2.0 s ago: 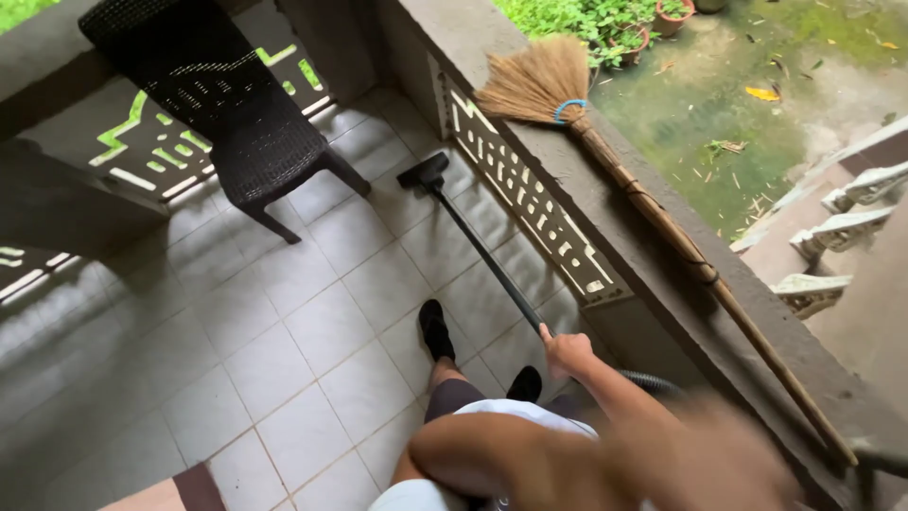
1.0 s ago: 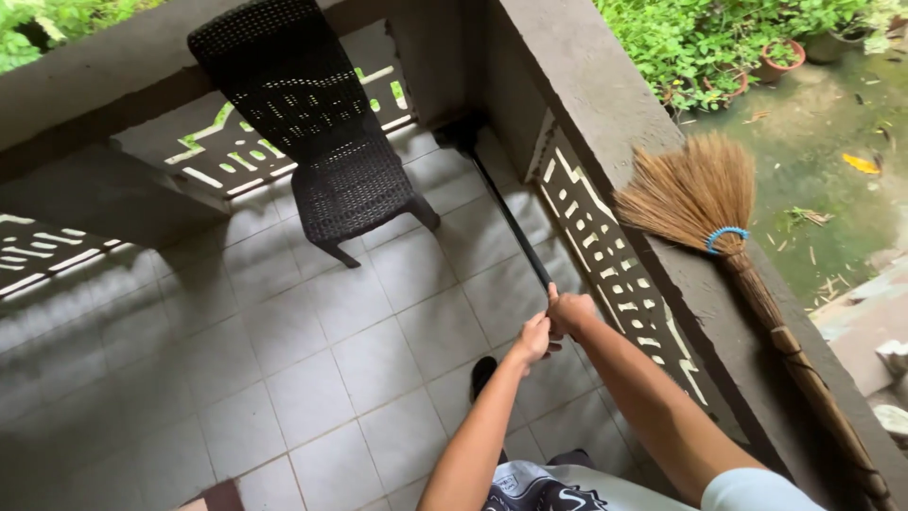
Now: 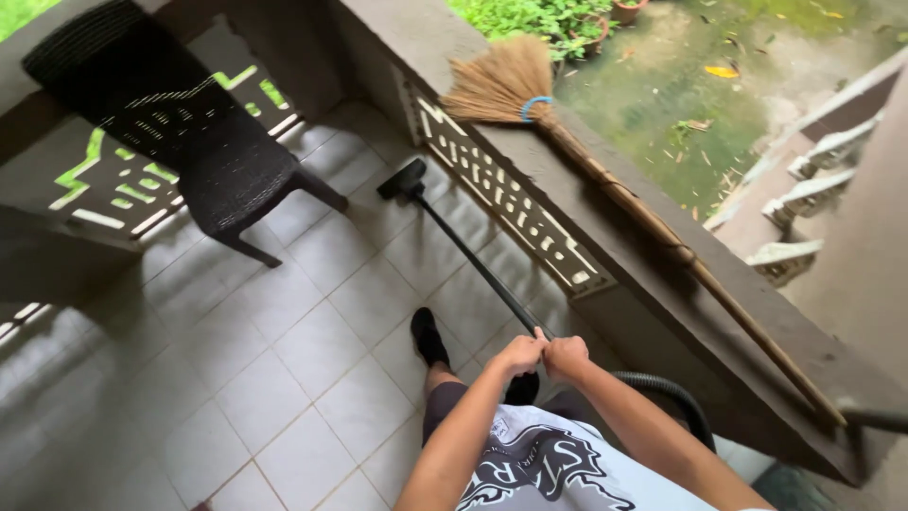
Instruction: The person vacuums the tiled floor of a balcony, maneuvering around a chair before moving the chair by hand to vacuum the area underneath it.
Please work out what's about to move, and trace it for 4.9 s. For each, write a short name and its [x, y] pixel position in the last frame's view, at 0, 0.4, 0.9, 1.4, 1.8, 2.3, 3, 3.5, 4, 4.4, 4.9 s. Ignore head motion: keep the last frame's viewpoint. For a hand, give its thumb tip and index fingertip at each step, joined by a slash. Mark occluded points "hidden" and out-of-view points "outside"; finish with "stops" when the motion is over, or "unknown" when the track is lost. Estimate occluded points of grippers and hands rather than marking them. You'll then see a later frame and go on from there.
black vacuum wand with floor nozzle: [474, 260] [481, 266] [439, 215] [389, 168] [402, 171] [458, 235] [471, 262] [419, 203] [390, 177] [411, 194] [464, 242]
left hand: [545, 335]/[545, 357] [553, 340]/[557, 357] [503, 283]/[506, 276] [440, 229]/[441, 218] [458, 238]/[464, 233] [526, 304]/[526, 295] [548, 341]/[551, 341] [485, 267]/[484, 256] [442, 231]/[449, 226] [470, 256]/[480, 256] [535, 310]/[540, 318]
right hand: [555, 364]/[542, 331] [570, 381]/[558, 355] [513, 305]/[509, 294] [451, 262]/[453, 248] [461, 267]/[463, 236] [534, 328]/[529, 315] [553, 369]/[547, 360] [483, 293]/[488, 285] [453, 255]/[456, 241] [483, 280]/[468, 242] [540, 348]/[532, 324]

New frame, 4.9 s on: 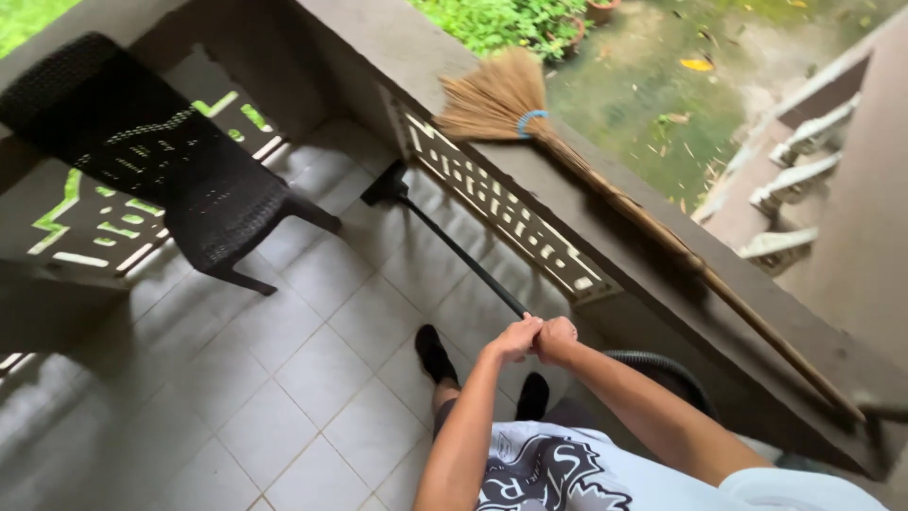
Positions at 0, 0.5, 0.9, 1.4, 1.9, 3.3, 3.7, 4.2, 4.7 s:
black vacuum wand with floor nozzle: [463, 255] [481, 281] [447, 246] [375, 201] [391, 209] [454, 263] [389, 217] [374, 200] [428, 229]
left hand: [539, 319]/[544, 325] [565, 352]/[565, 360] [519, 320]/[513, 311] [433, 258]/[429, 251] [455, 265]/[450, 264] [532, 337]/[534, 339] [457, 282]/[459, 275] [433, 262]/[435, 256] [500, 292]/[500, 283]
right hand: [547, 355]/[536, 332] [571, 387]/[558, 372] [525, 345]/[518, 341] [437, 286]/[438, 269] [455, 299]/[453, 261] [537, 363]/[521, 329] [466, 303]/[455, 265] [450, 276]/[440, 241] [512, 317]/[496, 275]

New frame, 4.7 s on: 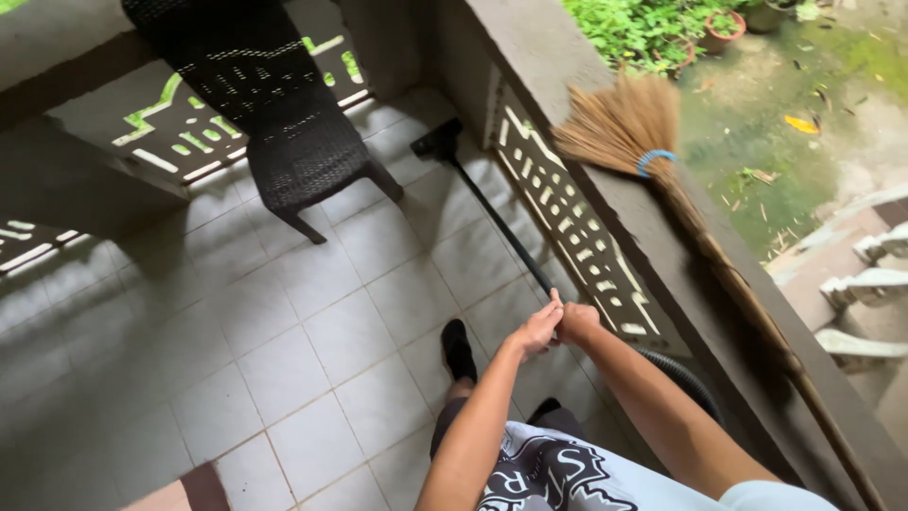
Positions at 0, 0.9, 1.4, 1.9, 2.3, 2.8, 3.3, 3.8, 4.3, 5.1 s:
black vacuum wand with floor nozzle: [501, 224] [532, 285] [486, 213] [464, 184] [477, 218] [523, 299] [519, 307] [463, 229] [449, 187] [517, 304]
left hand: [562, 309]/[561, 298] [602, 383]/[601, 387] [535, 296]/[539, 289] [505, 270]/[506, 261] [536, 303]/[535, 294] [602, 389]/[605, 391] [600, 401]/[600, 406] [520, 309]/[528, 305] [499, 262]/[507, 256] [608, 407]/[603, 418]
right hand: [562, 335]/[556, 289] [597, 416]/[588, 401] [539, 323]/[536, 308] [511, 295]/[513, 256] [529, 329]/[535, 298] [612, 425]/[598, 407] [604, 442]/[590, 424] [523, 339]/[522, 328] [505, 302]/[509, 267] [585, 436]/[571, 401]

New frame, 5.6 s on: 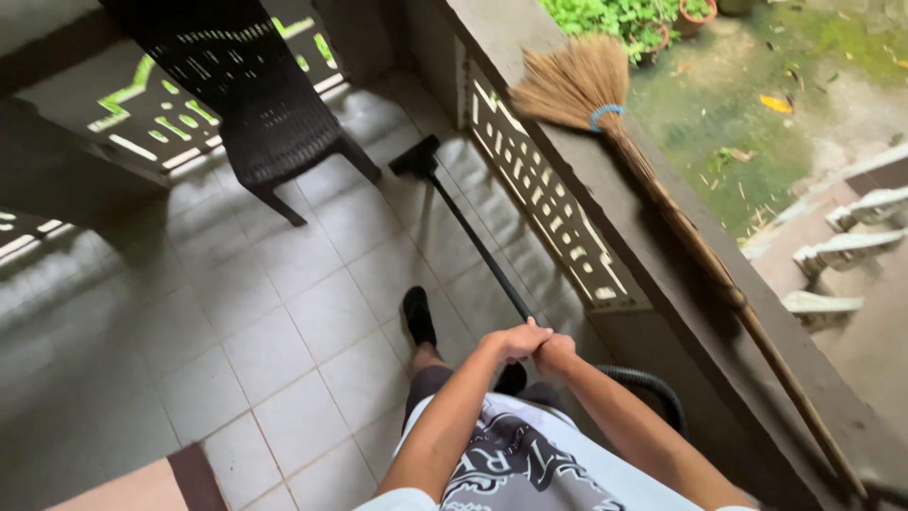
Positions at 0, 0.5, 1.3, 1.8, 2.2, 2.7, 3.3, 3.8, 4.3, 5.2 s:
black vacuum wand with floor nozzle: [478, 244] [409, 181] [435, 201] [491, 264] [479, 260] [437, 202] [406, 155] [457, 211] [491, 267] [423, 174]
left hand: [552, 332]/[548, 344] [454, 248]/[463, 255] [482, 286]/[494, 275] [537, 371]/[552, 352] [528, 367]/[544, 351] [482, 307]/[492, 279] [442, 249]/[450, 211] [506, 308]/[523, 287] [552, 373]/[569, 369] [460, 272]/[477, 252]
right hand: [544, 364]/[532, 340] [457, 277]/[456, 265] [488, 305]/[485, 272] [548, 379]/[546, 364] [541, 376]/[537, 364] [491, 307]/[485, 266] [464, 255]/[462, 240] [519, 314]/[513, 296] [563, 399]/[559, 385] [473, 276]/[472, 262]

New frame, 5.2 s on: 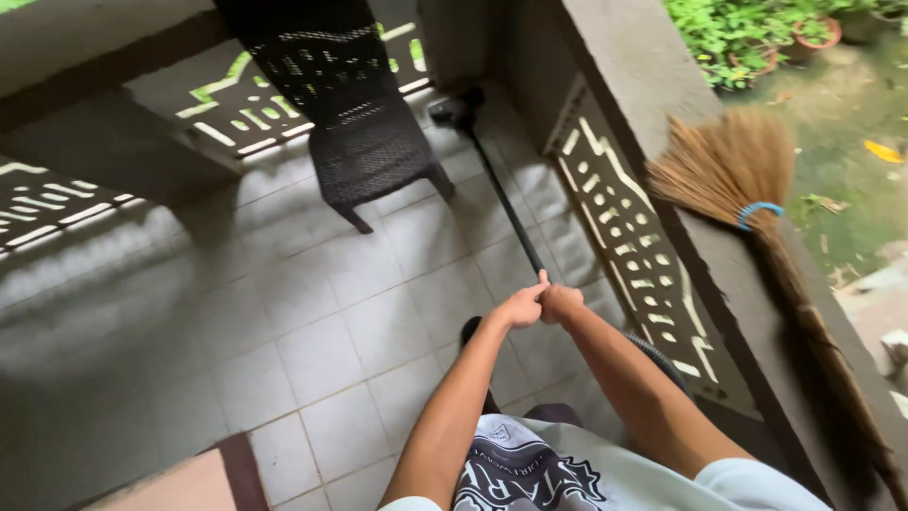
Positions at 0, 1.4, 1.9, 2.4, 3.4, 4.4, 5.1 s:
black vacuum wand with floor nozzle: [504, 199] [559, 303] [541, 266] [514, 181] [589, 309] [525, 210] [536, 210]
left hand: [536, 310]/[553, 289] [627, 427]/[639, 421] [589, 379]/[603, 369] [542, 286]/[563, 271] [636, 421]/[659, 416] [552, 322]/[577, 297] [573, 322]/[592, 296]
right hand: [545, 312]/[543, 295] [634, 454]/[627, 439] [603, 400]/[593, 381] [560, 289]/[554, 262] [652, 450]/[647, 430] [571, 320]/[572, 285] [580, 324]/[586, 306]

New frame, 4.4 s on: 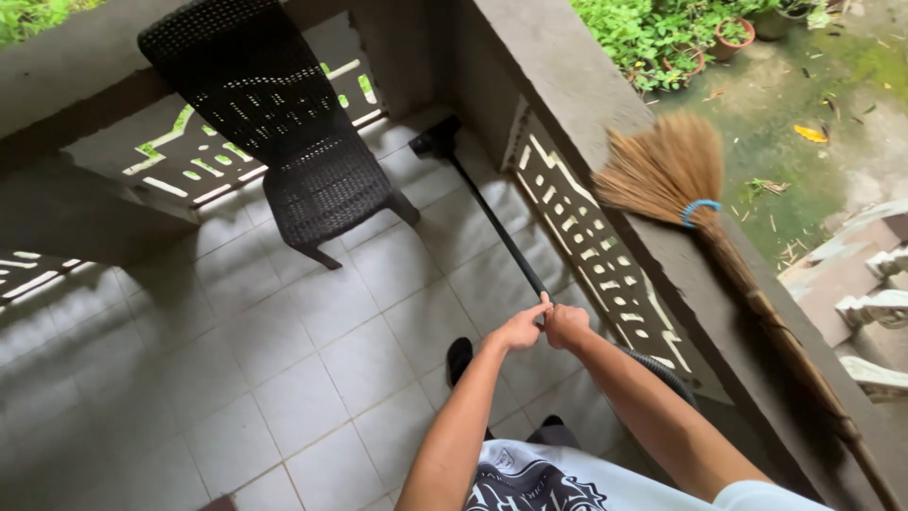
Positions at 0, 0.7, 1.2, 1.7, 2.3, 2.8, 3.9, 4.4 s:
black vacuum wand with floor nozzle: [495, 224] [505, 223] [567, 313] [588, 351] [557, 305] [503, 259] [444, 213] [457, 195]
left hand: [530, 331]/[552, 304] [551, 329]/[567, 302] [621, 426]/[630, 416] [643, 480]/[647, 470] [596, 434]/[608, 396] [523, 370]/[527, 341] [423, 309]/[423, 293] [386, 266]/[388, 255]
right hand: [550, 327]/[547, 293] [558, 330]/[563, 312] [630, 446]/[624, 432] [655, 502]/[648, 485] [620, 415]/[607, 375] [563, 361]/[553, 321] [488, 331]/[480, 286] [494, 289]/[506, 252]

